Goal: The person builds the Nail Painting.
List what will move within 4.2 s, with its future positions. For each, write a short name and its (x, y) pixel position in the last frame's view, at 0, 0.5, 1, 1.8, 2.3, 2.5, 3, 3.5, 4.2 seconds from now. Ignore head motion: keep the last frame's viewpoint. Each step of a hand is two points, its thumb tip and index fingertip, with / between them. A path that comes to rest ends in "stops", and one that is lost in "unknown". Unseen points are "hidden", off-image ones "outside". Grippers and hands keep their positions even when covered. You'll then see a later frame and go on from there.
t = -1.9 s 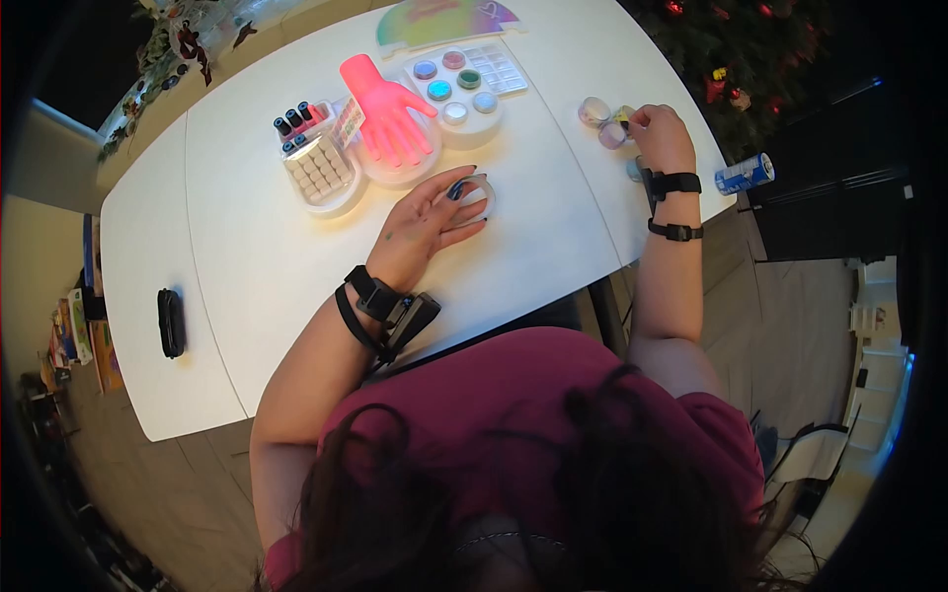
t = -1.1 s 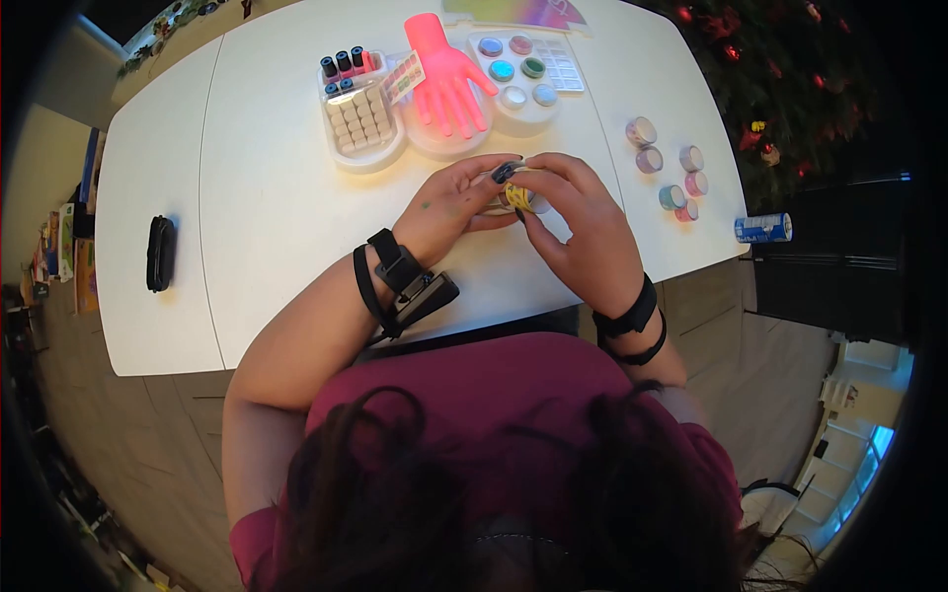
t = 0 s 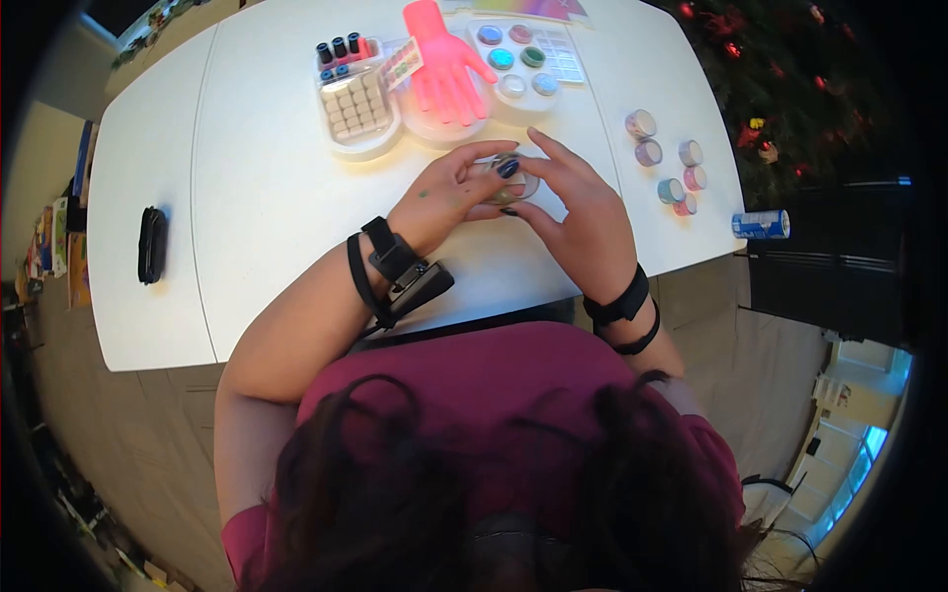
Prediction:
pale pink nail foil roll: (640, 124) (634, 122) (523, 169) hidden hidden hidden hidden hidden hidden
white patterned nail foil roll: (690, 152) (690, 152) (690, 152) (692, 154) (579, 154) (533, 172) (534, 181) hidden hidden
lilac nail foil roll: (647, 152) (647, 152) (647, 152) (647, 152) (647, 152) (647, 152) (647, 152) (647, 152) (535, 165)
left hand: (499, 164)/(510, 147) (500, 167)/(512, 146) (500, 163)/(513, 147) (502, 175)/(512, 146) (502, 169)/(509, 145) (500, 171)/(508, 145) (501, 174)/(511, 149) (499, 168)/(506, 144) (507, 188)/(512, 142)
right hand: (521, 201)/(526, 160) (629, 125)/(629, 114) (538, 188)/(525, 161) (693, 141)/(698, 115) (596, 174)/(586, 140) (540, 192)/(533, 169) (530, 188)/(528, 159) (561, 172)/(566, 128) (542, 180)/(536, 159)

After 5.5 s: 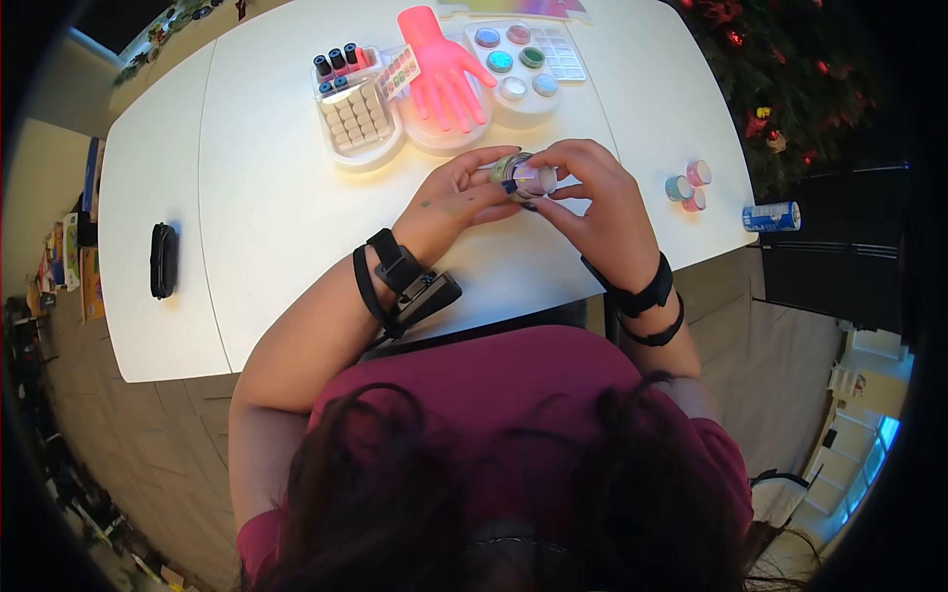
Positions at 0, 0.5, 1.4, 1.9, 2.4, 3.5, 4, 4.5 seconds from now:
green nested roll of nail foils: (514, 175) (521, 176) (511, 179) (510, 164) (523, 175) (531, 190) (531, 190) (528, 178)
lilac nail foil roll: (536, 179) (556, 163) (522, 175) hidden hidden hidden hidden hidden
right hand: (536, 189)/(535, 163) (565, 178)/(557, 149) (533, 192)/(524, 167) (519, 226)/(519, 147) (541, 192)/(544, 153) (535, 224)/(543, 158) (543, 214)/(542, 157) (539, 204)/(549, 148)

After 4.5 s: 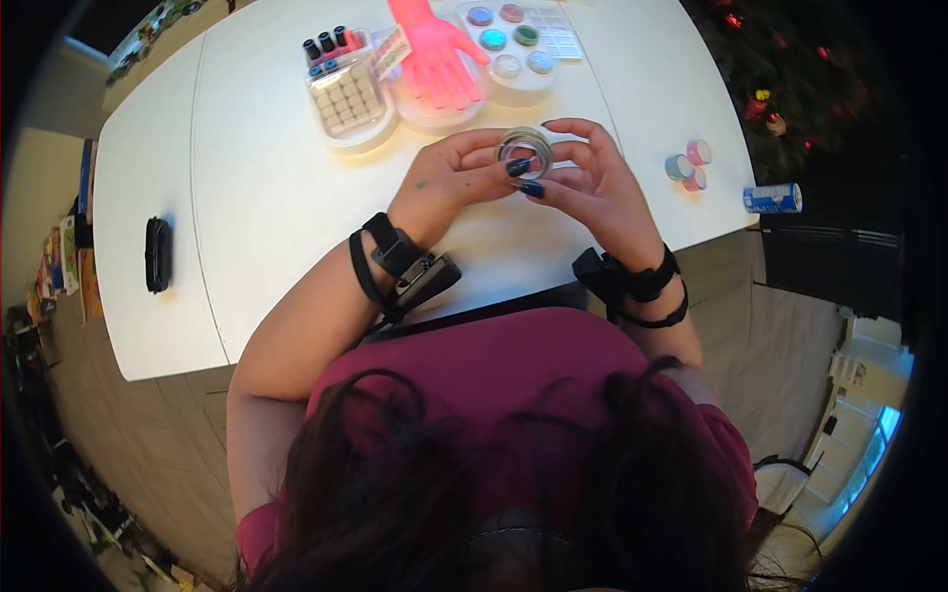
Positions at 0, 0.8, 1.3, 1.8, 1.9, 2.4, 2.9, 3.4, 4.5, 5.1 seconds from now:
green nested roll of nail foils: (524, 154) (519, 168) (514, 167) (500, 172) (498, 171) (505, 159) (520, 156) stops
pink holographic nail foil roll: (699, 152) (700, 154) (573, 158) (523, 157) (523, 159) (543, 210) (541, 207) (531, 169) (539, 190) (542, 185)
left hand: (512, 158)/(515, 134) (494, 144)/(518, 145) (500, 151)/(520, 131) (500, 146)/(519, 138) (500, 148)/(519, 139) (502, 158)/(515, 132) (490, 154)/(510, 119) (521, 177)/(541, 139) (540, 207)/(563, 181) (540, 210)/(544, 228)
right hand: (536, 181)/(545, 125) (697, 141)/(700, 131) (581, 170)/(565, 139) (536, 180)/(526, 152) (536, 178)/(526, 153) (545, 216)/(541, 203) (540, 213)/(534, 200) (536, 184)/(553, 151) (590, 125)/(630, 94) (567, 146)/(570, 131)

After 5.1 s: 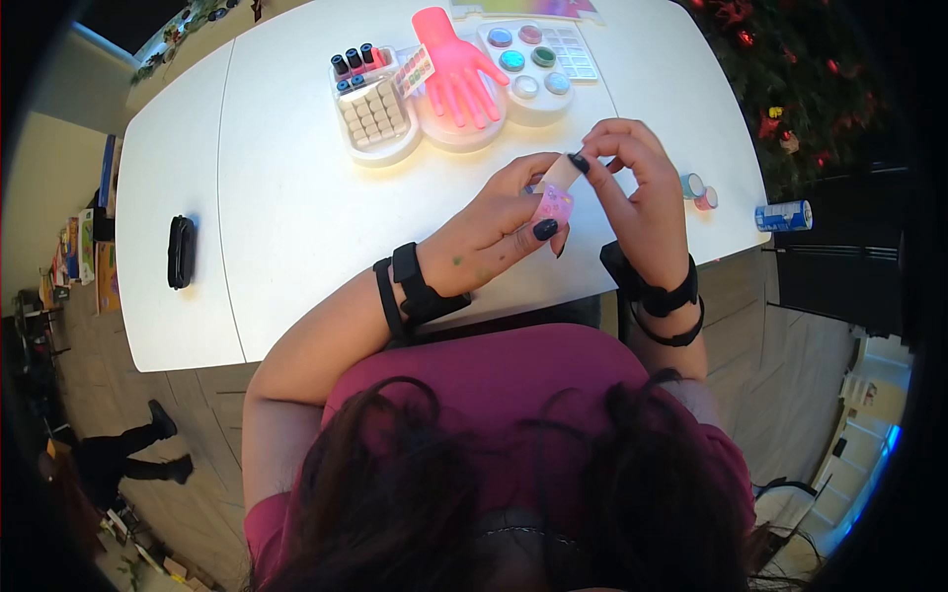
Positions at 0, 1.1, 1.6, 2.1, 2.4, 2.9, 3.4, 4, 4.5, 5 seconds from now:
pink holographic nail foil roll: (554, 201) (522, 157) (523, 173) (521, 172) (534, 177) (518, 178) (536, 175) (542, 177) (543, 182) hidden
left hand: (553, 225)/(557, 243) (507, 180)/(552, 173) (511, 177)/(549, 171) (516, 182)/(548, 167) (517, 197)/(556, 178) (503, 157)/(544, 142) (516, 166)/(529, 168) (508, 160)/(522, 151) (507, 187)/(521, 172) (510, 190)/(526, 176)
right hand: (580, 166)/(583, 151) (514, 263)/(519, 247) (530, 189)/(522, 160) (547, 181)/(512, 178) (535, 197)/(516, 157) (520, 204)/(512, 148) (559, 179)/(541, 150) (565, 180)/(552, 166) (551, 182)/(546, 171) (545, 192)/(538, 153)

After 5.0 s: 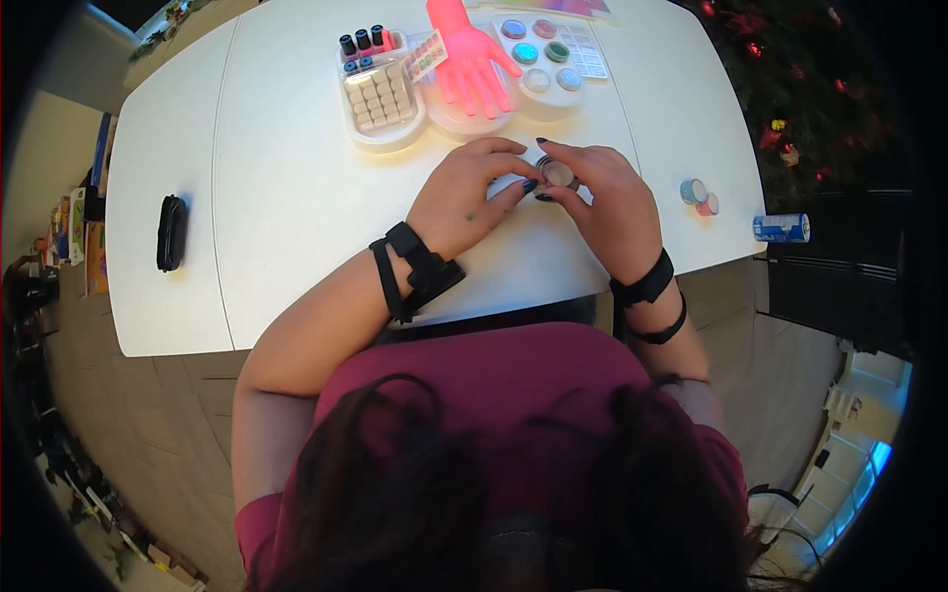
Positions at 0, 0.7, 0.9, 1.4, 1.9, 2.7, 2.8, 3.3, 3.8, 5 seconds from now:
teal nail foil roll: (692, 191) (692, 191) (691, 192) (551, 168) (543, 192) (539, 182) (528, 176) (541, 194) (556, 197) hidden
left hand: (517, 183)/(535, 170) (522, 157)/(533, 147) (520, 159)/(534, 147) (548, 189)/(577, 167) (533, 208)/(563, 150) (462, 149)/(559, 159) (502, 173)/(561, 162) (534, 215)/(559, 185) (496, 185)/(555, 194) (481, 152)/(535, 167)
right hand: (553, 188)/(549, 148) (697, 192)/(704, 166) (693, 197)/(694, 174) (560, 188)/(585, 127) (571, 162)/(538, 205) (516, 247)/(508, 232) (518, 247)/(510, 233) (540, 213)/(528, 175) (563, 209)/(558, 199) (710, 209)/(712, 180)

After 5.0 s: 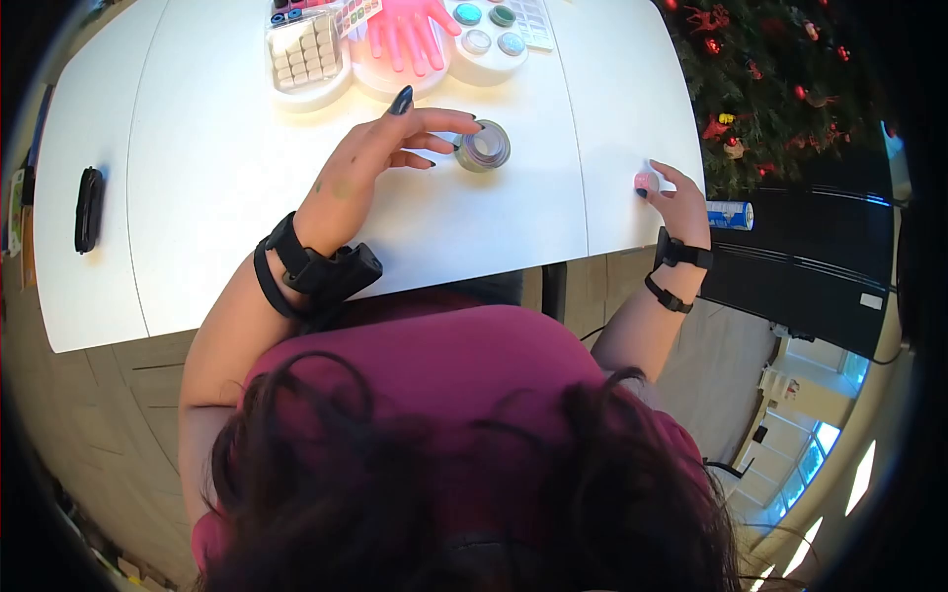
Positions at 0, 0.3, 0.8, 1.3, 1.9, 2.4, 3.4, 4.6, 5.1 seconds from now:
green nested roll of nail foils: (481, 147) (481, 147) (481, 147) (481, 147) (481, 147) (481, 147) (481, 147) (302, 58) (307, 65)
coral pink nail foil roll: (647, 182) (590, 129) (452, 132) (461, 146) (469, 143) (474, 162) hidden hidden hidden
left hand: (408, 106)/(467, 128) (422, 108)/(467, 130) (428, 119)/(481, 131) (450, 158)/(492, 189) (459, 167)/(500, 150) (452, 175)/(506, 169) (399, 89)/(457, 107) (284, 71)/(292, 23) (283, 74)/(291, 27)
right hand: (651, 190)/(655, 161) (589, 145)/(590, 109) (493, 122)/(499, 88) (486, 147)/(489, 126) (492, 132)/(505, 95) (473, 176)/(456, 133) (494, 168)/(491, 112) (398, 79)/(369, 12) (347, 22)/outside

